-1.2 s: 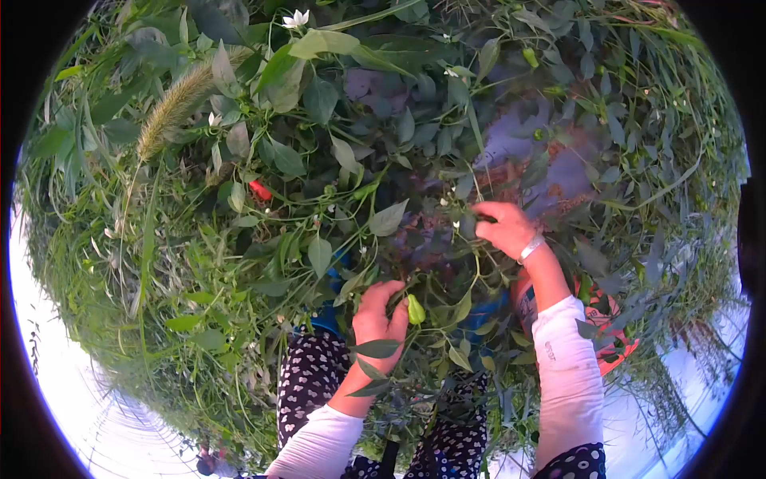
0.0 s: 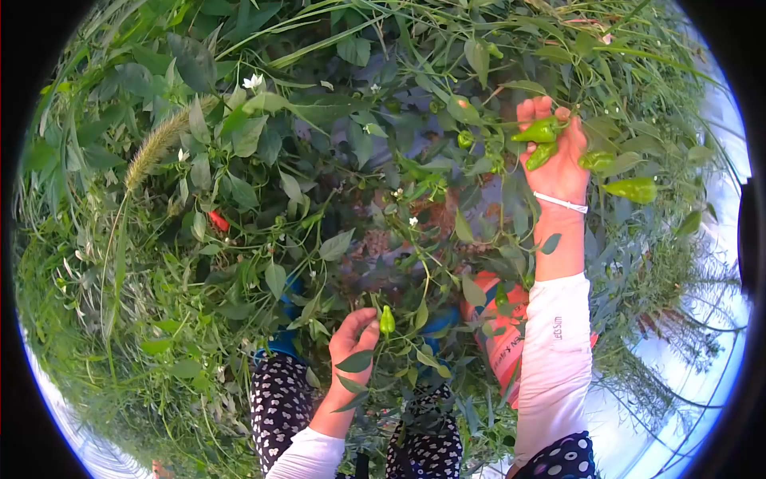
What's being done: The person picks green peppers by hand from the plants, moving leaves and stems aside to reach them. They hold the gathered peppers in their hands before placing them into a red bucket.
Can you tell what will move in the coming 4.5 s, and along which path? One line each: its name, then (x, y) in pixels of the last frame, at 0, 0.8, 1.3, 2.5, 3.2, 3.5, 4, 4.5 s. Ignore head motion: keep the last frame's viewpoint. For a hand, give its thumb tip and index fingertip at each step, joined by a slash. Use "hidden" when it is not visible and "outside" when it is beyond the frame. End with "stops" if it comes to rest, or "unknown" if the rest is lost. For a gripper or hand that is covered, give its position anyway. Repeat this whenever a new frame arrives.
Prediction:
small light-green pepper: (387, 321) (381, 322) (327, 304) (323, 308) (322, 305) (332, 303) (347, 306) (345, 304)
bunch of green peppers: (541, 137) (519, 249) (507, 276) (358, 242) (386, 289) (395, 360) (568, 404) hidden
left hand: (374, 324)/(375, 313) (378, 337)/(375, 323) (358, 331)/(347, 313) (343, 333)/(339, 317) (334, 328)/(336, 314) (340, 325)/(342, 311) stops
right hand: (577, 120)/(561, 105) (543, 214)/(532, 206) (530, 254)/(526, 239) (353, 215)/(364, 196) (406, 265)/(392, 247) (406, 346)/(393, 307) (580, 397)/(579, 398) (472, 305)/(505, 288)

